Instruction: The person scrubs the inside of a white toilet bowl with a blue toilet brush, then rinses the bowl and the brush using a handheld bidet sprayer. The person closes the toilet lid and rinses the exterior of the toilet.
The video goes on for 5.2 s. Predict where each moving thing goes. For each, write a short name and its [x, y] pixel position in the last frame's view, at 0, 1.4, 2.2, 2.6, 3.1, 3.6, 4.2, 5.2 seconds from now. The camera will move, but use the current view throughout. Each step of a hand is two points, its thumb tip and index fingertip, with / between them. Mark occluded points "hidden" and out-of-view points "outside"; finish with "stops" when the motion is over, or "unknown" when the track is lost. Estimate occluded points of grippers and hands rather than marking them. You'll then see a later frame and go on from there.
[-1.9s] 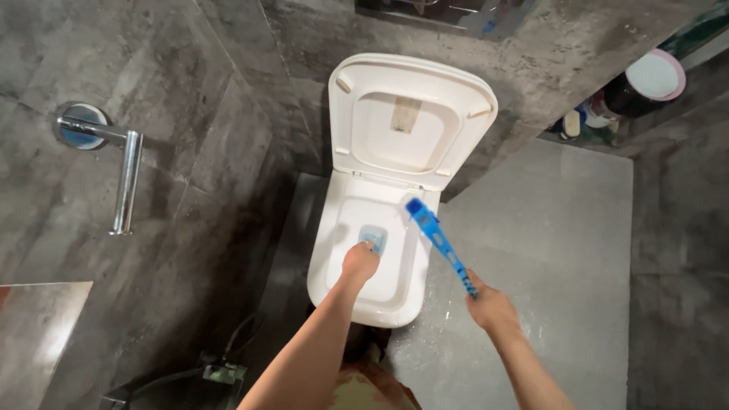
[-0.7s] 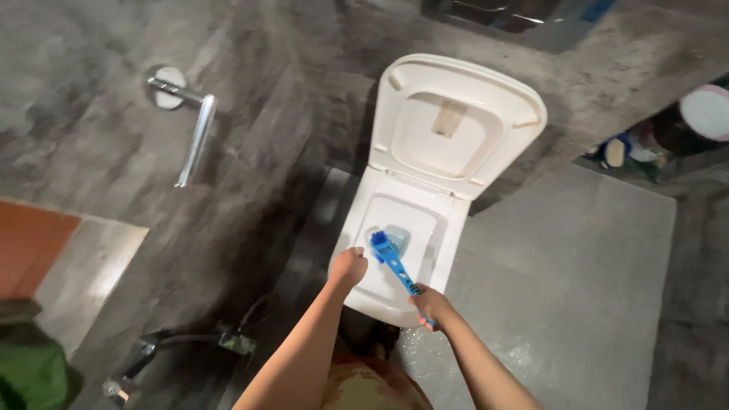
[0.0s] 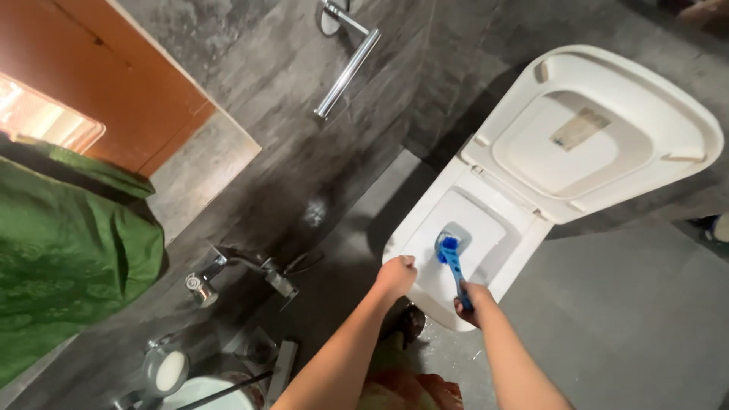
chrome handheld bidet sprayer: [205, 284] [224, 294] [418, 290] [526, 302] [533, 290] [483, 268] [459, 282] [445, 376]
left hand: [412, 268]/[415, 263] [232, 255]/[231, 262] [409, 260]/[417, 240] [476, 298]/[495, 248] [476, 293]/[479, 263] [455, 289]/[462, 235] [439, 314]/[449, 258] [431, 378]/[431, 312]
right hand: [460, 283]/[461, 292] [239, 282]/[246, 248] [424, 245]/[421, 244] [512, 269]/[493, 260] [521, 265]/[499, 271] [493, 268]/[468, 262] [467, 287]/[450, 280] [450, 354]/[431, 346]

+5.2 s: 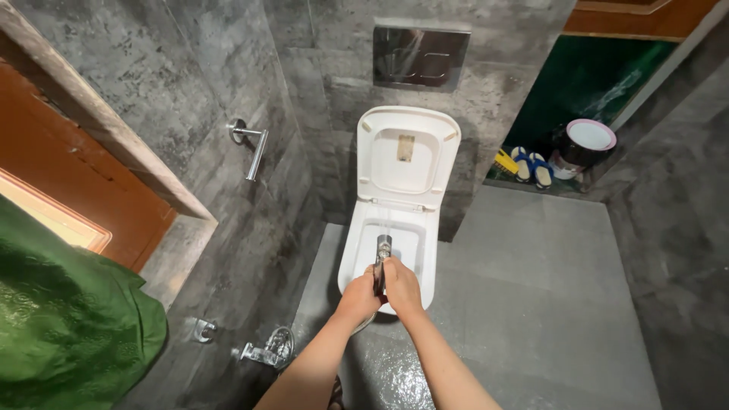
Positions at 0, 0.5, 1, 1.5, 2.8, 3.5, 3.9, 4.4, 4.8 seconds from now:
chrome handheld bidet sprayer: [382, 257] [403, 269] [398, 288] [384, 300] [389, 380] [415, 363] [419, 329] [418, 313] [391, 285]
left hand: [394, 299]/[376, 265] [404, 307]/[394, 276] [401, 330]/[393, 301] [394, 343]/[380, 316] outside/[382, 405] outside/[402, 376] [420, 371]/[409, 340] [417, 348]/[409, 334] [393, 317]/[387, 309]
right hand: [388, 263]/[380, 274] [408, 272]/[398, 285] [406, 286]/[395, 299] [393, 295]/[385, 307] [398, 369]/[386, 387] [427, 358]/[414, 370] [424, 328]/[412, 338] [428, 309]/[415, 322] [400, 281]/[387, 293]

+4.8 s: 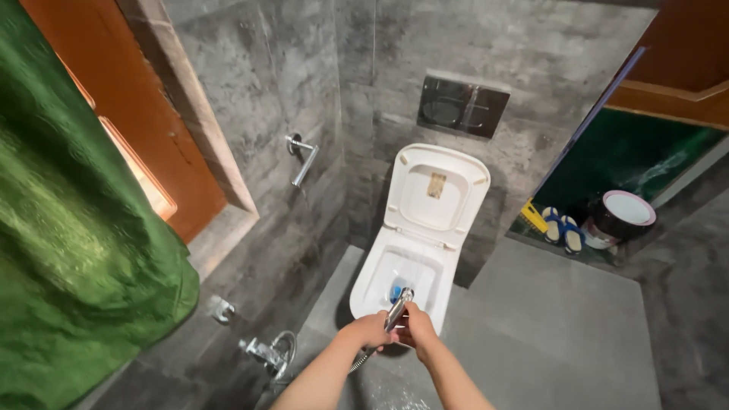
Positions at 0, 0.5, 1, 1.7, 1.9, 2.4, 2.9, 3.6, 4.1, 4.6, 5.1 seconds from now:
blue toilet brush: [396, 294] [396, 294] [396, 294] [396, 294] [396, 294] [396, 294] [396, 294] [399, 290] [398, 302] [407, 281] [418, 288]
chrome handheld bidet sprayer: [399, 307] [387, 289] [374, 290] [366, 295] [376, 287] [394, 307] [370, 307] [373, 299] [377, 291] [378, 294] [375, 281]
left hand: [394, 337]/[390, 329] [377, 319]/[377, 317] [374, 310]/[369, 321] [365, 314]/[362, 326] [371, 305]/[364, 312] [385, 321]/[376, 322] [364, 321]/[360, 324] [366, 310]/[360, 307] [369, 300]/[367, 296] [373, 303]/[365, 297] [372, 290]/[363, 290]
right hand: [407, 305]/[393, 315] [396, 284]/[384, 296] [383, 286]/[372, 298] [375, 292]/[364, 303] [383, 286]/[372, 296] [405, 309]/[391, 314] [381, 307]/[366, 316] [394, 295]/[397, 297] [397, 320]/[393, 327] [414, 288]/[406, 290] [431, 291]/[432, 289]

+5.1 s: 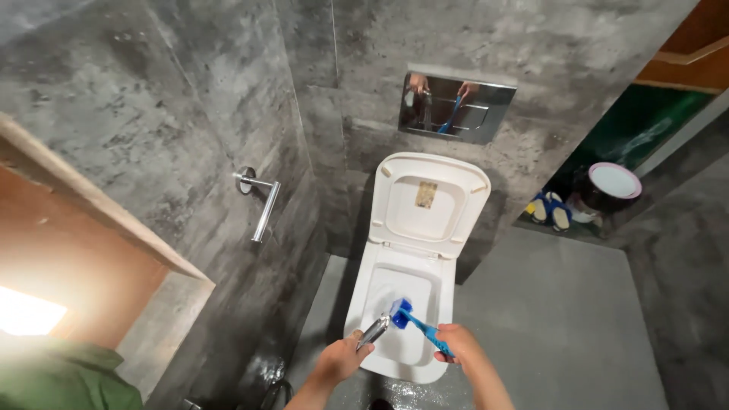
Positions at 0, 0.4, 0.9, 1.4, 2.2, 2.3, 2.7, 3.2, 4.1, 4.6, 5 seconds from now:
blue toilet brush: [424, 329] [424, 332] [424, 327] [394, 315] [432, 334] [436, 336] [450, 338] [443, 332] [433, 312] [425, 318] [418, 323]
chrome handheld bidet sprayer: [374, 331] [381, 338] [380, 328] [386, 349] [396, 360] [402, 364] [409, 376] [391, 370] [374, 335] [372, 341] [377, 337]
left hand: [371, 345]/[360, 342] [378, 347]/[359, 355] [383, 338]/[368, 352] [385, 359]/[361, 370] [396, 372]/[377, 369] [401, 375]/[386, 366] [400, 382]/[401, 385] [386, 371]/[379, 385] [369, 344]/[362, 357] [374, 347]/[360, 368] [385, 339]/[369, 366]
right hand: [440, 335]/[439, 328] [445, 348]/[440, 333] [445, 348]/[440, 333] [408, 317]/[406, 309] [465, 328]/[456, 324] [467, 331]/[459, 328] [484, 338]/[472, 335] [476, 331]/[466, 328] [461, 320]/[451, 314] [453, 320]/[442, 316] [439, 324]/[429, 319]

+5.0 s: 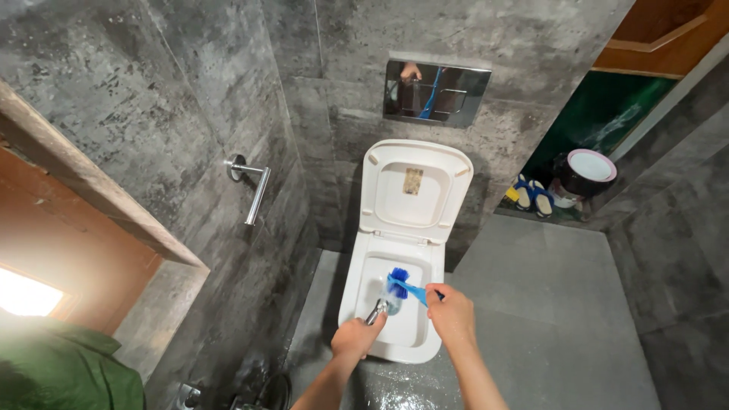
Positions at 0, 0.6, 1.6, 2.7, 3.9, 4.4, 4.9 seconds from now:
blue toilet brush: [415, 292] [415, 307] [406, 300] [422, 307] [414, 303] [365, 309] [300, 340]
chrome handheld bidet sprayer: [376, 312] [382, 306] [378, 306] [387, 326] [330, 339] [171, 383] [190, 388]
left hand: [384, 313]/[369, 341] [391, 310]/[374, 318] [388, 310]/[371, 314] [388, 323]/[380, 330] [332, 350]/[331, 342] [171, 405]/[169, 375] [189, 392]/[190, 379]
right hand: [434, 292]/[424, 289] [428, 299]/[427, 306] [420, 299]/[418, 296] [444, 306]/[441, 302] [429, 296]/[428, 294] [377, 300]/[378, 296] [318, 327]/[315, 324]

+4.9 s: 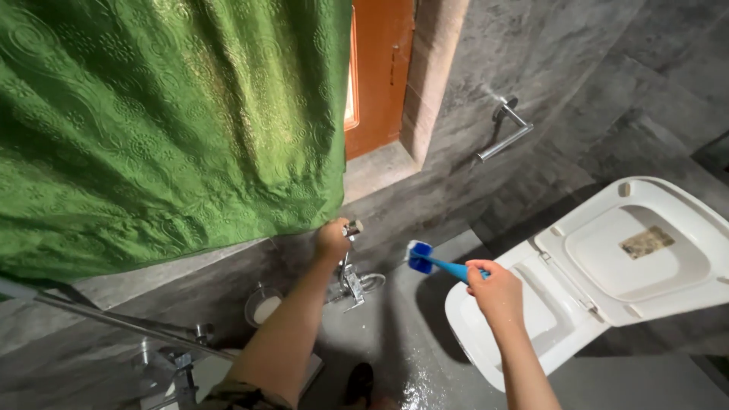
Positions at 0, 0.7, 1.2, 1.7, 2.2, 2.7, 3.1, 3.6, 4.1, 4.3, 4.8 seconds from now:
blue toilet brush: [447, 266] [396, 251] [407, 265] [394, 409] outside outside outside outside outside outside outside
left hand: [345, 232]/[350, 226] [350, 237]/[350, 221] [358, 266]/[352, 250] [356, 391]/[343, 370] outside outside outside outside outside outside outside
right hand: [469, 270]/[465, 267] [409, 248]/[405, 248] [416, 248]/[417, 248] [380, 376]/[379, 369] outside outside outside outside outside outside outside

